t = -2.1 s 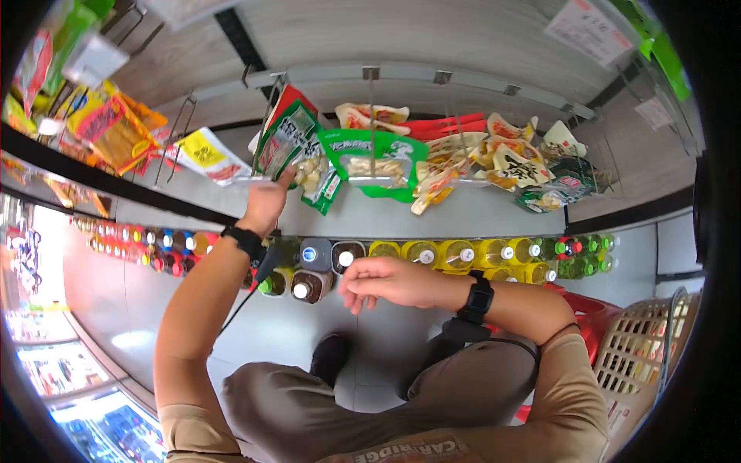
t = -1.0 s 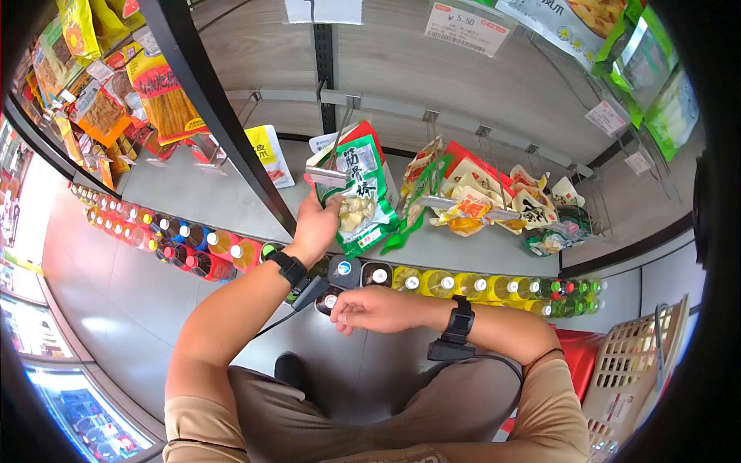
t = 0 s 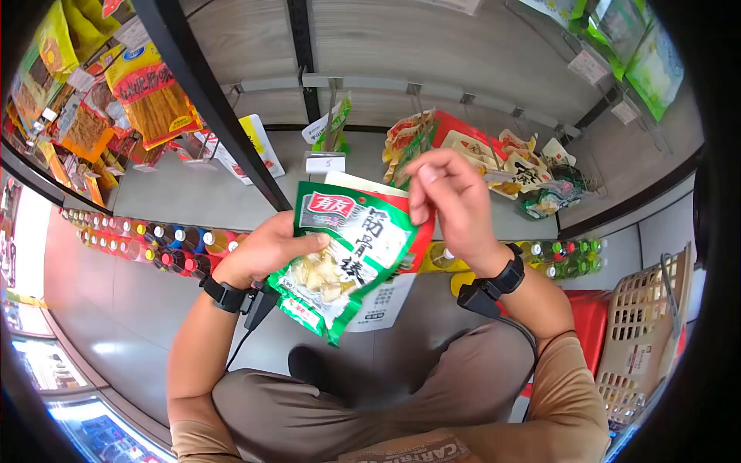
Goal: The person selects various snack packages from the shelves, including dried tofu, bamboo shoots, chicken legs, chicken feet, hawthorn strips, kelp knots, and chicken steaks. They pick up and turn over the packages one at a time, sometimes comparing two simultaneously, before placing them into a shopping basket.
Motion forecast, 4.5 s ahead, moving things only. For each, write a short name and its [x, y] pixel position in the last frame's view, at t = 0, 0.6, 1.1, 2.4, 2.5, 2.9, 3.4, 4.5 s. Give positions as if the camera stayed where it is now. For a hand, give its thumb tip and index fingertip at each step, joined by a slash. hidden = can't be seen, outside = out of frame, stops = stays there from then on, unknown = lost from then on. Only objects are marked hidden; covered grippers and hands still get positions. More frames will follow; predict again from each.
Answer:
dark green chicken cartilage snack pack: [339, 255] [346, 197] [416, 189] [419, 181] [412, 185] [387, 231] [410, 206] [455, 175]
light green bamboo shoot pack: [331, 125] [331, 125] [331, 125] [351, 224] [348, 237] [334, 191] [352, 135] [353, 81]
red and white kelp knot pouch: [396, 266] [410, 192] [480, 160] [483, 154] [474, 154] [428, 172] [398, 231] [421, 189]
cream chicken steak pack: [361, 183] [390, 123] [409, 107] hidden hidden [374, 147] [401, 113] [421, 79]
left hand: [326, 238]/[337, 227] [334, 192]/[335, 178] [335, 178]/[340, 173] [307, 178]/[326, 176] [304, 185]/[321, 182] [297, 186]/[311, 180] [327, 174]/[349, 156] [326, 102]/[313, 81]
right hand: [427, 173]/[412, 175] [387, 199]/[376, 183] [453, 173]/[441, 165] [464, 163]/[448, 154] [456, 164]/[439, 155] [414, 203]/[400, 190] [443, 183]/[426, 172] [488, 163]/[471, 153]

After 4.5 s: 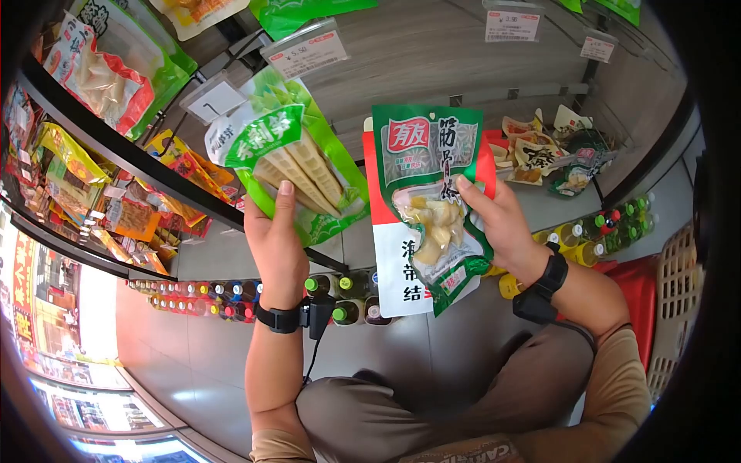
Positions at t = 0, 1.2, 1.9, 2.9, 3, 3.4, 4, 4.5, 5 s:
dark green chicken cartilage snack pack: [431, 203] [384, 206] [307, 172] [280, 167] [283, 168] [280, 164] [287, 131] [281, 118] [283, 117]
light green bamboo shoot pack: [295, 162] [288, 138] [288, 138] hidden hidden hidden hidden hidden hidden
red and white kelp knot pouch: [399, 226] [448, 179] [410, 218] [411, 223] [413, 223] [411, 225] [406, 231] [413, 219] [402, 219]
cream chicken steak pack: [369, 124] [377, 128] [417, 134] [409, 145] [410, 144] [410, 145] [415, 147] [417, 137] [408, 136]
left hand: [285, 184]/[277, 164] [384, 243]/[376, 227] [305, 206]/[309, 193] [271, 205]/[275, 186] [272, 206]/[277, 184] [266, 199]/[278, 180] [289, 160]/[296, 147] [315, 185]/[291, 164] [353, 217]/[333, 203]
right hand: [461, 180]/[444, 174] [430, 188]/[416, 184] [441, 184]/[420, 184] [441, 189]/[421, 190] [441, 190]/[422, 190] [441, 192]/[421, 193] [441, 193]/[422, 194] [450, 184]/[429, 184] [437, 183]/[419, 182]

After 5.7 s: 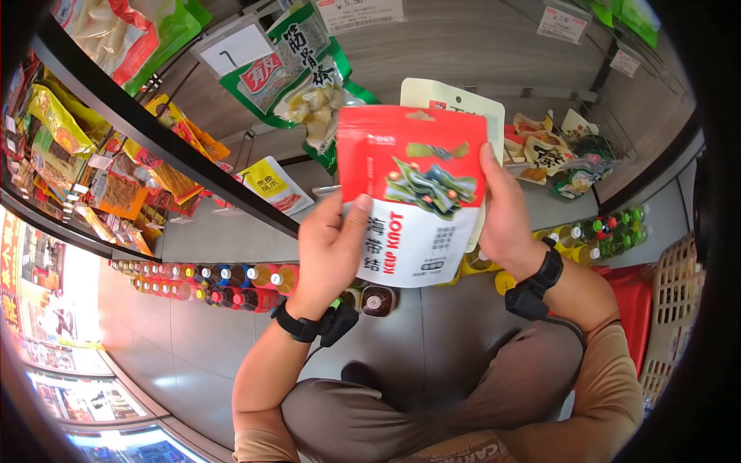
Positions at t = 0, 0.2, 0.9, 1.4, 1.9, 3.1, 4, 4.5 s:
red and white kelp knot pouch: [411, 194] [348, 162] [316, 135] [323, 134] [301, 115] [351, 92] stops
cream chicken steak pack: [463, 106] [466, 160] [464, 168] [464, 170] [483, 156] [430, 186] [306, 126] [312, 119]
left hand: [363, 199]/[367, 196] [297, 176]/[307, 175] [268, 171]/[272, 151] [270, 161]/[283, 153] [316, 172]/[268, 142] [421, 210]/[414, 187] [307, 166]/[283, 143] [298, 143]/[289, 126]
right hand: [485, 145]/[451, 142] [505, 137]/[467, 131] [508, 143]/[470, 140] [506, 145]/[469, 141] [528, 132]/[495, 124] [478, 155]/[439, 155] [442, 191]/[426, 188] [442, 195]/[428, 195]

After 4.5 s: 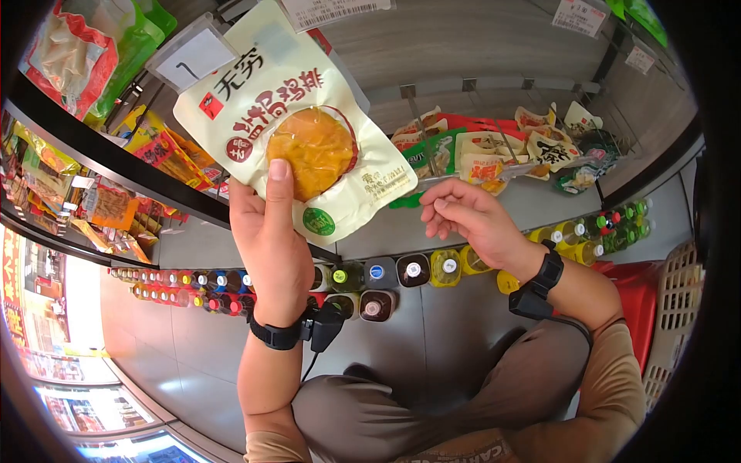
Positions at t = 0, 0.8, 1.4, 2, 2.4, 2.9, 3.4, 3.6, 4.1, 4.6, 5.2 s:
cream chicken steak pack: [295, 125] [271, 111] stops
bright green pickled chicken feet pouch: [428, 164] [428, 164] [428, 164] [442, 164] [444, 190] [426, 231] [430, 285] [415, 304] [361, 274] [351, 274] [303, 387]
yellow and white chicken leg pack: [419, 124] [419, 124] [419, 124] [419, 124] [427, 144] [428, 156] [448, 222] [403, 235] [403, 230] [413, 152] [386, 146]
yellow and white chicken leg pack: hidden hidden hidden hidden hidden hidden hidden hidden [384, 270] [346, 190] [438, 299]
left hand: [275, 161]/[267, 138] [375, 222]/[362, 170] [403, 241]/[396, 216] [414, 171]/[407, 165] [409, 189]/[404, 182] [410, 199]/[413, 194] [407, 259]/[411, 249] [389, 278]/[392, 262] [338, 244]/[341, 222] [320, 244]/[326, 221] [375, 299]/[380, 289]
right hand: [442, 203]/[426, 203] [426, 223]/[412, 227] [429, 316]/[422, 313] [434, 316]/[426, 315] [426, 319]/[418, 316] [410, 350]/[404, 344] [449, 389]/[423, 381] [461, 264]/[430, 243] [416, 268]/[407, 228] [430, 206]/[432, 172] [408, 203]/[407, 153]

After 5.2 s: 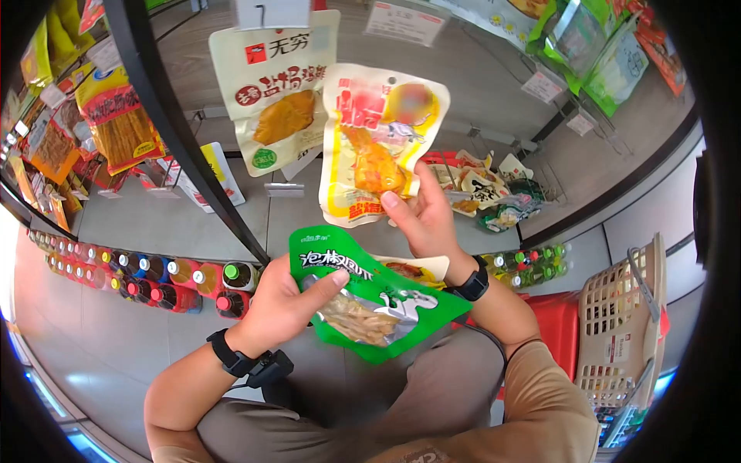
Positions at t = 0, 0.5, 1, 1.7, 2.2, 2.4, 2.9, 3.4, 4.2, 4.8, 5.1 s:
bright green pickled chicken feet pouch: [368, 299] [358, 295] [367, 288] [317, 198] [334, 212] [345, 226] [347, 228] [332, 221] [362, 155] [377, 144] [376, 141]
yellow and white chicken leg pack: [376, 145] [371, 123] [378, 120] [364, 40] [364, 40] [364, 40] hidden hidden hidden hidden hidden
yellow and white chicken leg pack: [411, 271] [403, 261] [410, 252] [391, 207] [387, 122] [388, 115] [388, 108] [373, 86] [373, 86] hidden hidden
left hand: [345, 276]/[346, 269] [333, 274]/[338, 259] [342, 270]/[346, 259] [272, 189]/[278, 176] [287, 195]/[297, 186] [300, 206]/[308, 195] [304, 208]/[312, 197] [277, 205]/[292, 192] [283, 197]/[291, 193] [287, 199]/[297, 199] [294, 207]/[301, 206]
right hand: [382, 195]/[384, 157] [388, 176]/[389, 131] [405, 150]/[396, 122] [386, 233]/[363, 199] [417, 183]/[401, 174] [425, 181]/[407, 171] [427, 172]/[410, 156] [404, 210]/[379, 196] [404, 209]/[391, 190] [419, 198]/[405, 178] [419, 196]/[406, 177]

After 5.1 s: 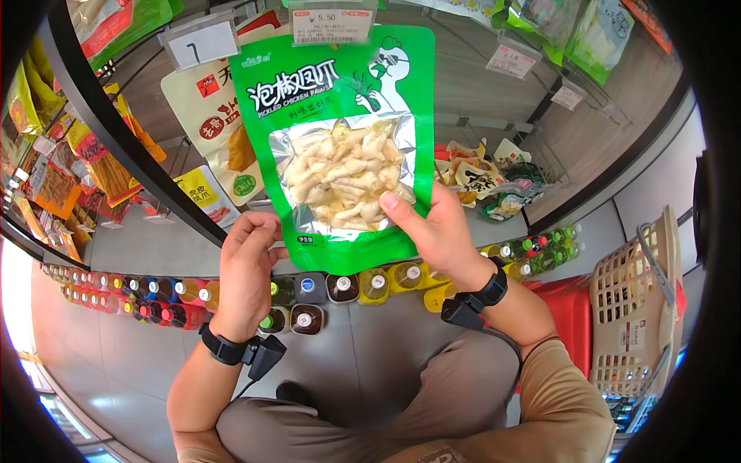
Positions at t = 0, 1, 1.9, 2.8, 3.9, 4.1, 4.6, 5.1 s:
bright green pickled chicken feet pouch: [342, 148] [341, 140] [328, 92] stops
yellow and white chicken leg pack: [417, 191] [417, 191] [417, 191] [417, 191] [431, 212] [439, 232] [421, 323] [304, 251]
cream chicken steak pack: hidden hidden [422, 173] [422, 173] [435, 180] [455, 183] [452, 261] [359, 245]
left hand: [269, 223]/[276, 222] [299, 234]/[313, 224] [361, 194]/[364, 155] [404, 233]/[390, 210] [426, 212]/[418, 199] [428, 218]/[427, 212] [412, 293]/[406, 284] [284, 231]/[301, 218]
right hand: [386, 200]/[374, 181] [397, 189]/[392, 150] [361, 312]/[349, 303] [387, 380]/[386, 374] [389, 366]/[381, 363] [389, 365]/[380, 361] [418, 341]/[398, 330] [359, 257]/[344, 224]

